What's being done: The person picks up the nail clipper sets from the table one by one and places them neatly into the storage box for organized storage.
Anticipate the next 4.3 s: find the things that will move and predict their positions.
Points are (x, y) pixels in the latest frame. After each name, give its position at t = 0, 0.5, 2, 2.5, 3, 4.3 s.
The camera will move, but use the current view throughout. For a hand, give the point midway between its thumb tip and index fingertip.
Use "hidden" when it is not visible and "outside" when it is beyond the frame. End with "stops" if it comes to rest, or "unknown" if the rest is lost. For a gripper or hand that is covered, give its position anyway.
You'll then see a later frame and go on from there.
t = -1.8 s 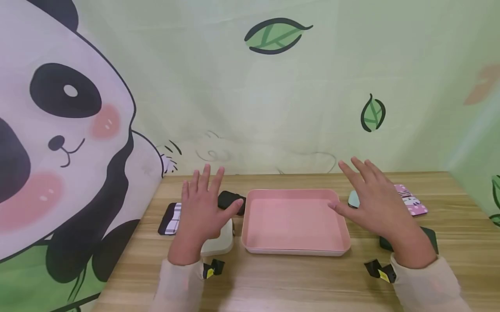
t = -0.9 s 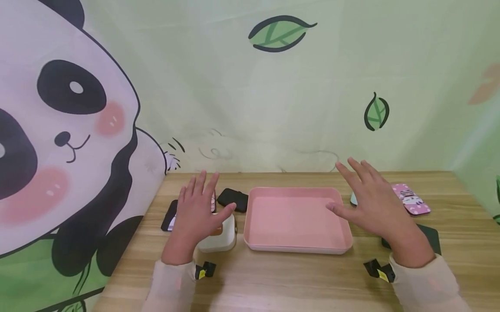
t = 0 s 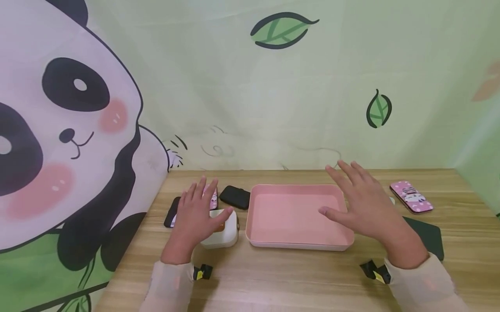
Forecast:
left hand: (224, 191) (222, 195) (228, 204) (230, 206) (232, 212) (232, 220)

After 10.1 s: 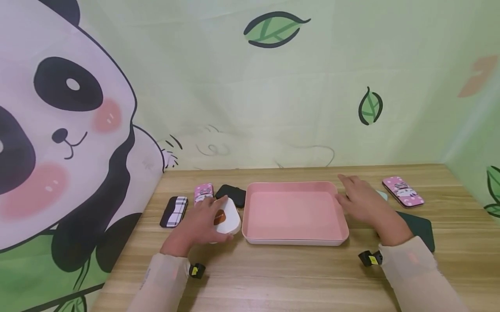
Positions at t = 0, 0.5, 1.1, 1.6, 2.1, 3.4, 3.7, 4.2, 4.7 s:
white square case with brown label: (221, 219) (221, 219) (221, 220) (221, 220) (221, 219) (232, 210) (235, 208) (247, 204) (257, 203)
left hand: (229, 212) (230, 212) (229, 212) (229, 213) (229, 212) (239, 204) (243, 202) (254, 198) (264, 197)
right hand: (327, 183) (326, 187) (323, 190) stops

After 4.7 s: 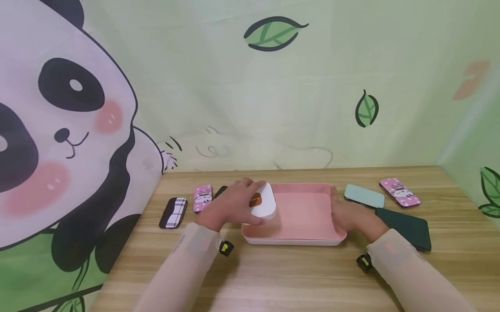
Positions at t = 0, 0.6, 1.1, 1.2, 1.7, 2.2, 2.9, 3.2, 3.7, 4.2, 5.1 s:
white square case with brown label: (256, 204) (262, 203) (268, 203) stops
left hand: (263, 197) (268, 198) (273, 197) (272, 197) (272, 197) (272, 198) (272, 202) stops

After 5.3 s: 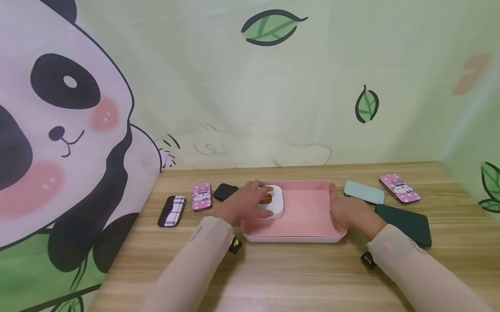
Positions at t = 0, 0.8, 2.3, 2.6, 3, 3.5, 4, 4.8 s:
left hand: (269, 198) (267, 185) (259, 183) (258, 182) (257, 183) (261, 185) (262, 188) (262, 189)
right hand: (322, 192) (323, 193) (318, 187) (318, 176) (316, 172) (314, 179) (319, 182) (320, 183)

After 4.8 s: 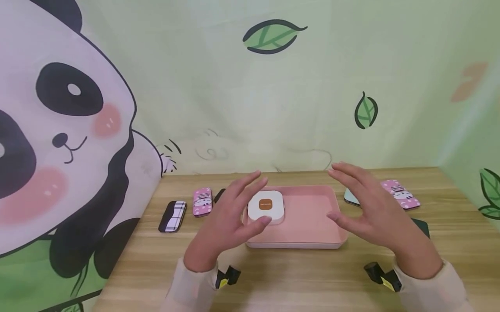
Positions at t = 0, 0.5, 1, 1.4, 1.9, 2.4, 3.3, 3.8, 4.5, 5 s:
left hand: (263, 195) (261, 191) (263, 192) (260, 190) (260, 190) (258, 190) (243, 178) (241, 178) (239, 180) (237, 181)
right hand: (320, 190) (320, 190) (319, 191) (316, 190) (317, 189) (316, 190) (307, 196) (302, 199) (297, 204) (294, 206)

